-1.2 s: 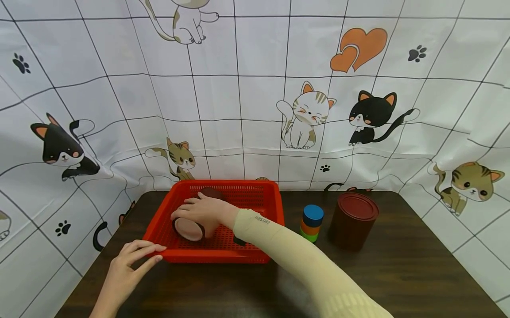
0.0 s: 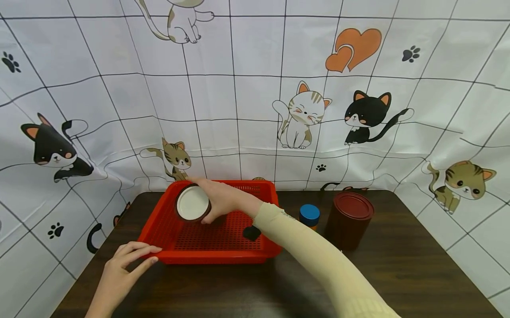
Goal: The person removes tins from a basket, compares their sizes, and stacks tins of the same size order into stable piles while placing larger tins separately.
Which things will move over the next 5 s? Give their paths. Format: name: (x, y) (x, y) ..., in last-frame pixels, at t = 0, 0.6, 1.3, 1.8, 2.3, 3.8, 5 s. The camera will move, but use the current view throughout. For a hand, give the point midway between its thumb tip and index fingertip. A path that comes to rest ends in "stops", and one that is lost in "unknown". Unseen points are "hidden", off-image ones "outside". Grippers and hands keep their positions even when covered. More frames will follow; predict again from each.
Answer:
dark red tin with white lid: (198, 207) (209, 203) (228, 200) (243, 196) (257, 197) (363, 181) (406, 179)
right hand: (191, 199) (204, 190) (222, 183) (240, 182) (252, 179) (363, 159) (406, 157)

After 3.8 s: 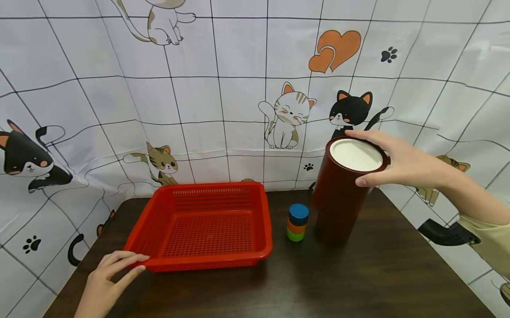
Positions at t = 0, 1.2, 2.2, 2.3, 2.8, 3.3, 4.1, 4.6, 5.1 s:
dark red tin with white lid: (347, 178) (388, 175) (393, 183) (391, 185) (388, 193) (385, 202) (381, 211) (380, 214) (379, 220)
right hand: (347, 157) (388, 154) (391, 164) (390, 167) (386, 176) (382, 185) (378, 194) (377, 198) (378, 202)

